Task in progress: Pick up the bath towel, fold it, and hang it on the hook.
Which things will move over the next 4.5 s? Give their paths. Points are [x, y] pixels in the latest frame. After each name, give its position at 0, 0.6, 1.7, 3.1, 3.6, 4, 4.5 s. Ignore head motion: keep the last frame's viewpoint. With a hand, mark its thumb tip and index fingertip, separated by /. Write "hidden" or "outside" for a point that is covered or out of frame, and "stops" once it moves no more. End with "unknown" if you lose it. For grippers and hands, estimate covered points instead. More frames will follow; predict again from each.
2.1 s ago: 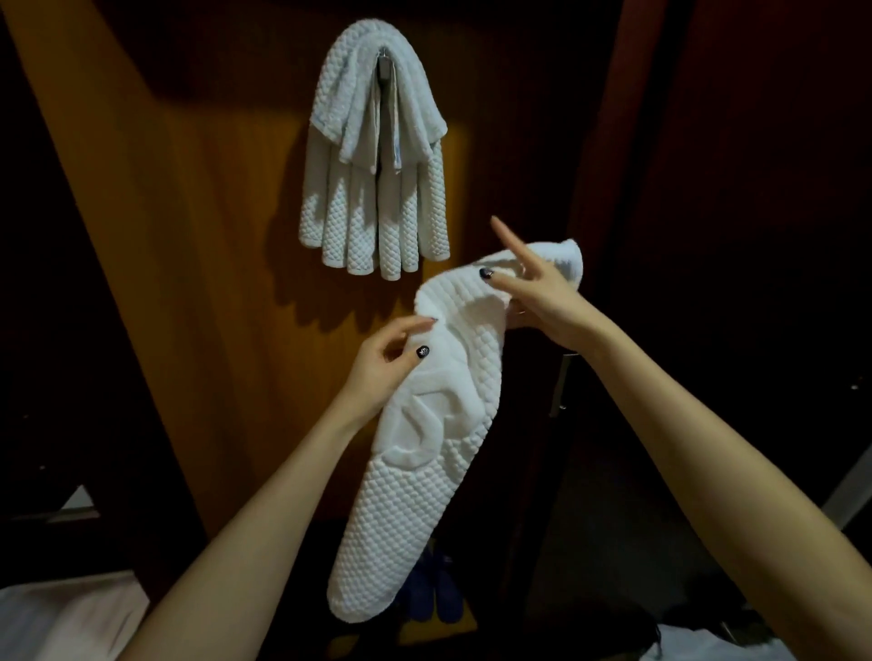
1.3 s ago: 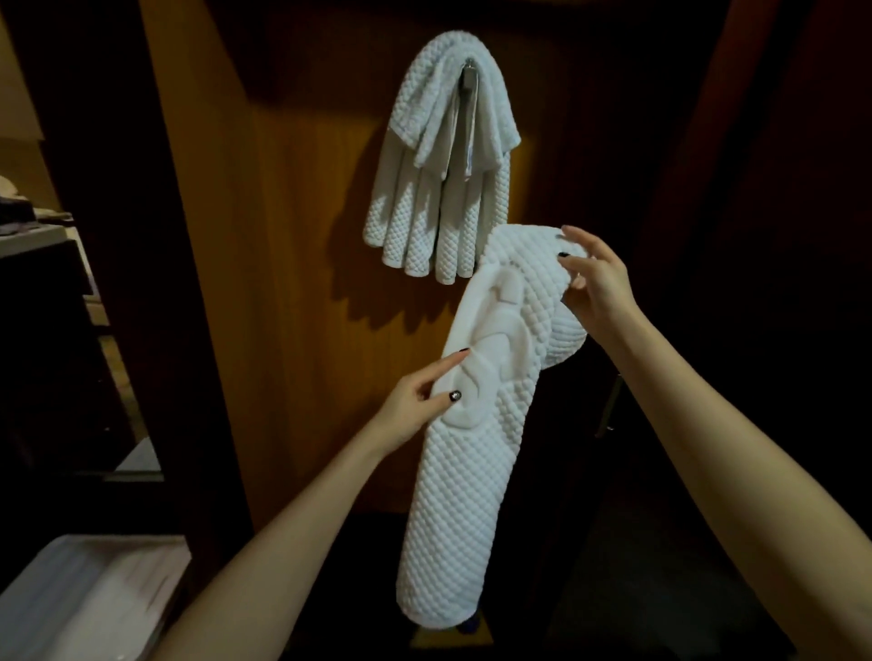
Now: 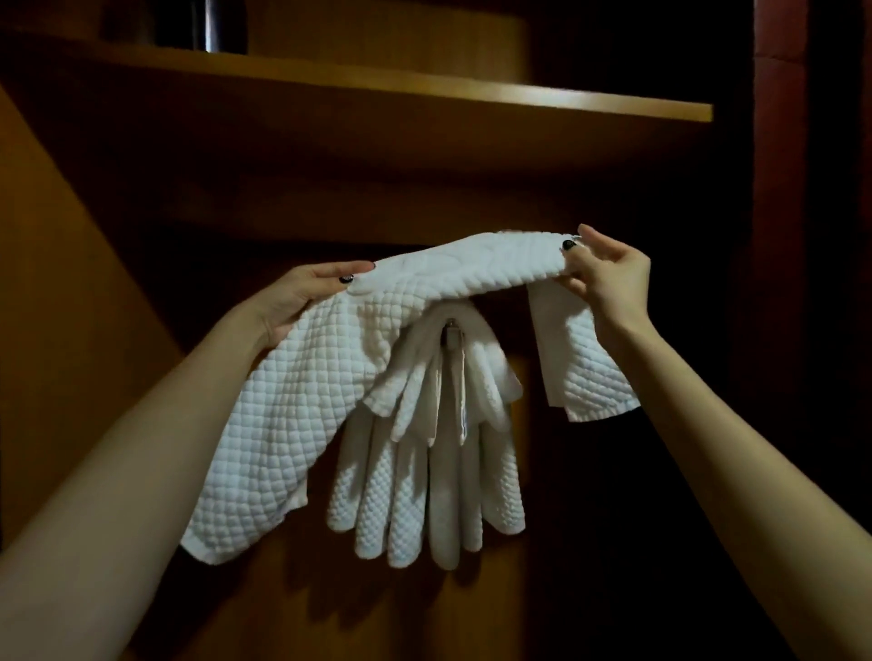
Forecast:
white quilted towel: [402, 293] [378, 385] [373, 403] [411, 400] [411, 405] [396, 470] hidden
left hand: [351, 294]/[372, 275] [378, 341]/[380, 323] [385, 333]/[404, 303] [412, 520]/[425, 480] [418, 561]/[425, 511] outside outside
right hand: [568, 248]/[586, 231] [530, 347]/[529, 342] [518, 338]/[501, 310] [507, 534]/[487, 489] [481, 544]/[470, 505] outside unknown

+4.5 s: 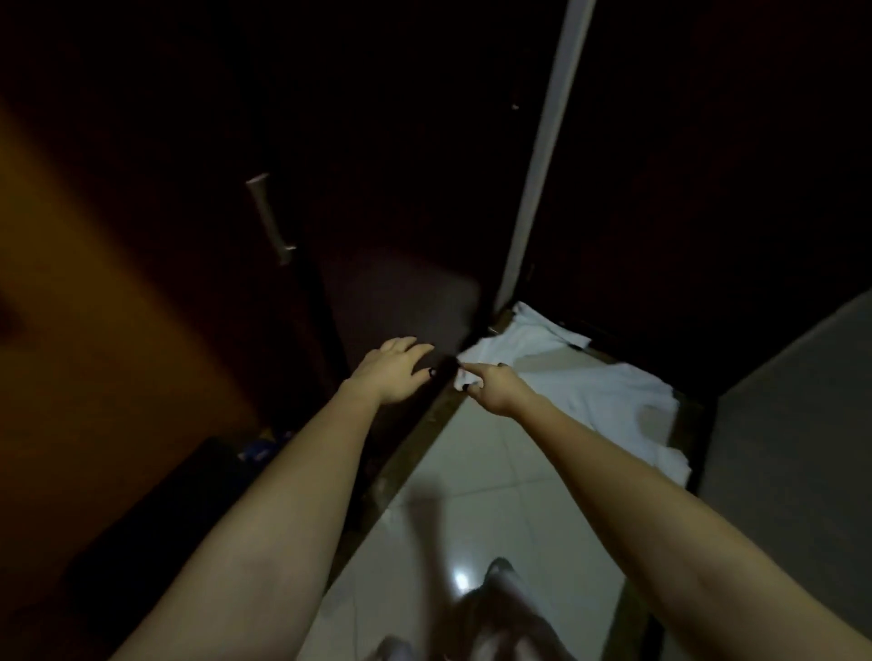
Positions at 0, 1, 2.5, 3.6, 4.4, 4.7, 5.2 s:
white quilted towel: [520, 338] [520, 338] [518, 334] [620, 272] [607, 252] [567, 311] [519, 372]
left hand: [431, 367]/[429, 339] [532, 340]/[529, 326] [486, 355]/[482, 352] [650, 185]/[652, 189] [587, 61]/[594, 75] [510, 133]/[521, 144] [438, 282]/[467, 273]
right hand: [469, 383]/[463, 362] [577, 348]/[575, 336] [490, 361]/[489, 362] [668, 219]/[666, 229] [715, 183]/[718, 196] [700, 181]/[704, 195] [569, 199]/[570, 228]

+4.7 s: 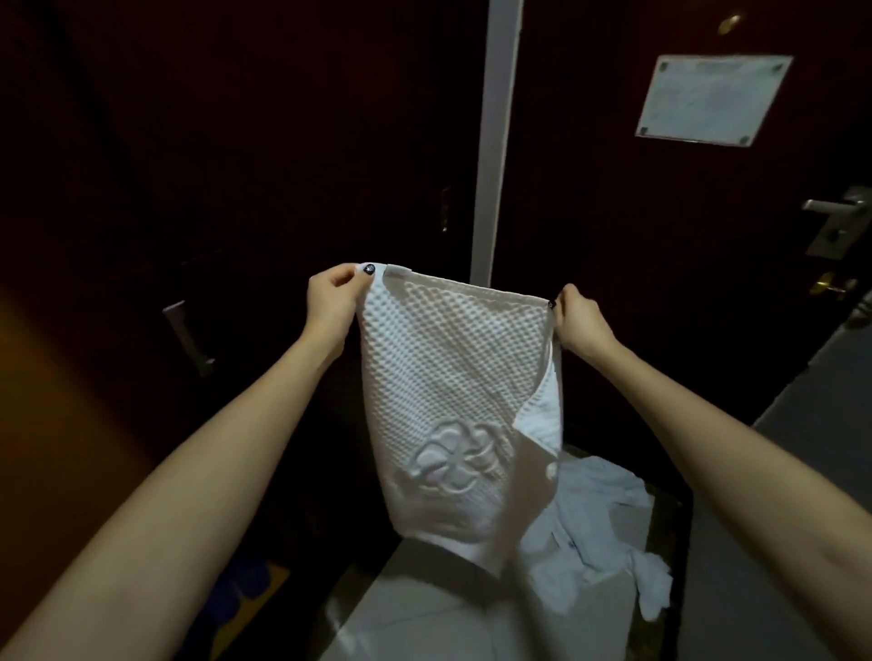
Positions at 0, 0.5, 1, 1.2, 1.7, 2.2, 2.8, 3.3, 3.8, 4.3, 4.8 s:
white quilted towel: [461, 416] [386, 480] [306, 541] [239, 561] [129, 615] outside outside outside outside outside outside
left hand: [371, 272]/[382, 280] [287, 404]/[312, 395] [247, 514]/[237, 507] [154, 548]/[148, 558] outside outside outside outside outside outside outside
right hand: [552, 301]/[558, 313] [411, 327]/[413, 351] [263, 342]/[253, 374] [241, 349]/[224, 371] [233, 388]/[233, 402] [44, 423]/[49, 342] outside outside outside outside/[7, 412] outside

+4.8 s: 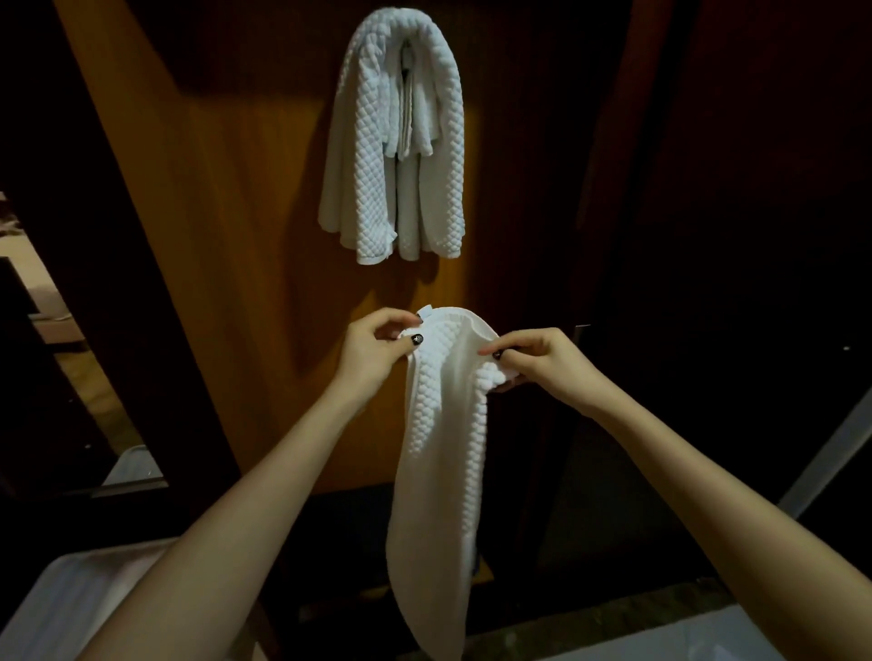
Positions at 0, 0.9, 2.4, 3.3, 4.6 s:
white quilted towel: [439, 470] [432, 475] [469, 417] [464, 365] [565, 381]
left hand: [417, 339]/[420, 324] [428, 305]/[424, 280] [460, 264]/[460, 232] [440, 202]/[408, 166] [424, 406]/[429, 407]
right hand: [501, 356]/[478, 352] [424, 298]/[442, 303] [516, 235]/[535, 163] [496, 237]/[479, 197] [694, 278]/[705, 237]

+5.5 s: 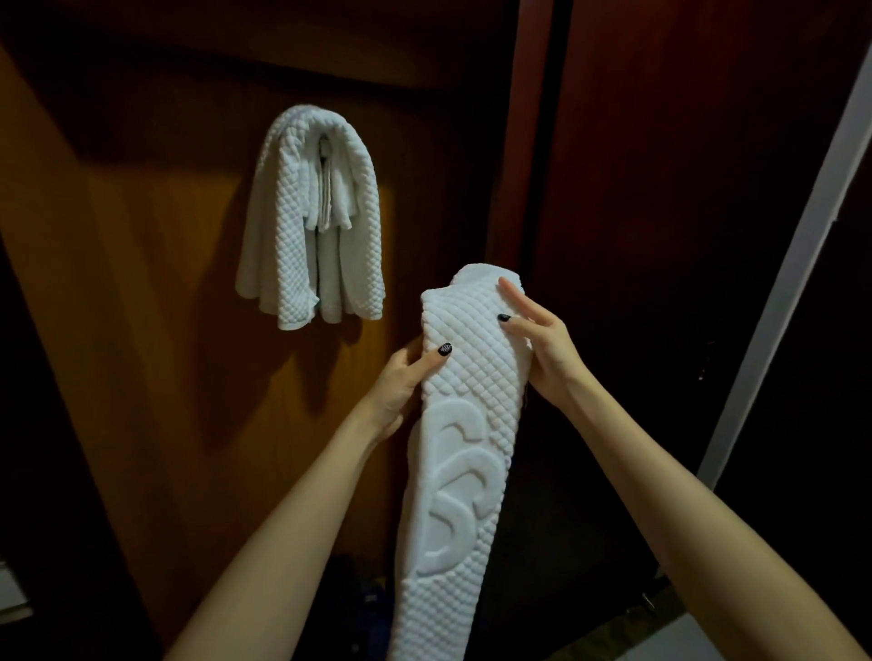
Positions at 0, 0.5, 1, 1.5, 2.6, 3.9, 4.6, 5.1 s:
white quilted towel: [459, 457] [442, 458] [435, 462] [451, 468] [446, 488] [448, 459] [434, 475] [426, 468]
left hand: [454, 352]/[456, 342] [430, 346]/[426, 329] [429, 353]/[428, 302] [422, 325]/[385, 282] [401, 376]/[424, 387] [397, 375]/[401, 359] [427, 360]/[421, 360] [418, 343]/[409, 313]
right hand: [497, 321]/[495, 285] [477, 311]/[466, 283] [494, 329]/[497, 289] [465, 372]/[467, 329] [457, 409]/[456, 367] [472, 358]/[472, 327] [472, 408]/[482, 346] [450, 363]/[452, 311]

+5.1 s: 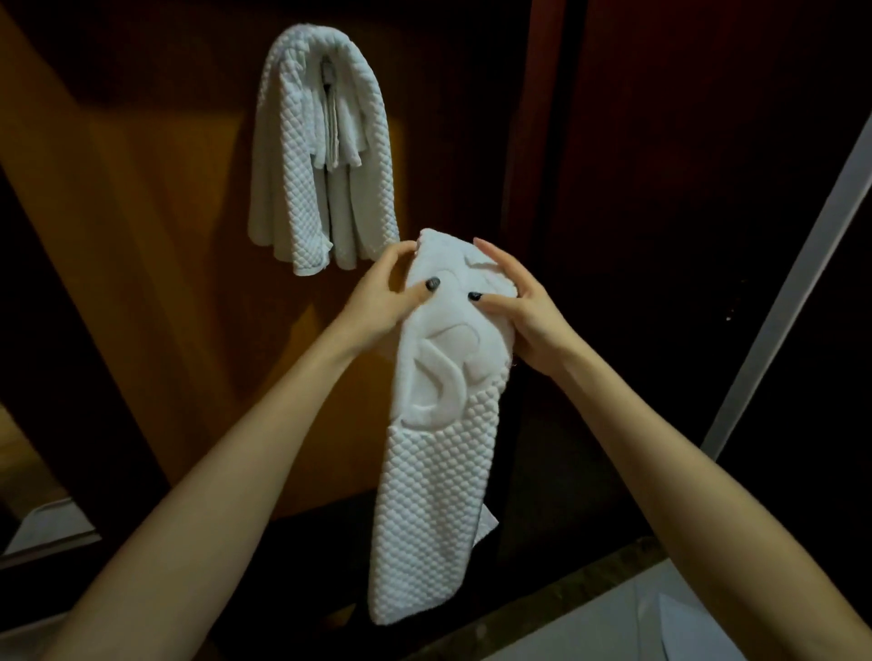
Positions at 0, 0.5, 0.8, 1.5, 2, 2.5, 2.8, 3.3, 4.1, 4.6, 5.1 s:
white quilted towel: [447, 402] [478, 385] [505, 378] [483, 428] [548, 384] [549, 381] [558, 373] [536, 354] [547, 312] [553, 304] [560, 328]
left hand: [436, 279]/[426, 248] [466, 382]/[424, 323] [484, 413]/[478, 392] [483, 339]/[487, 347] [500, 365]/[519, 405] [490, 441]/[504, 425] [491, 449]/[496, 442] [458, 416]/[447, 412] [410, 387]/[420, 367] [425, 365]/[405, 354] [466, 405]/[462, 410]
right hand: [469, 299]/[471, 244] [512, 266]/[519, 228] [540, 249]/[547, 214] [543, 340]/[552, 304] [577, 275]/[566, 237] [590, 258]/[585, 235] [608, 251]/[605, 226] [612, 248]/[611, 228] [630, 269]/[655, 256] [633, 262]/[659, 245] [620, 256]/[641, 236]

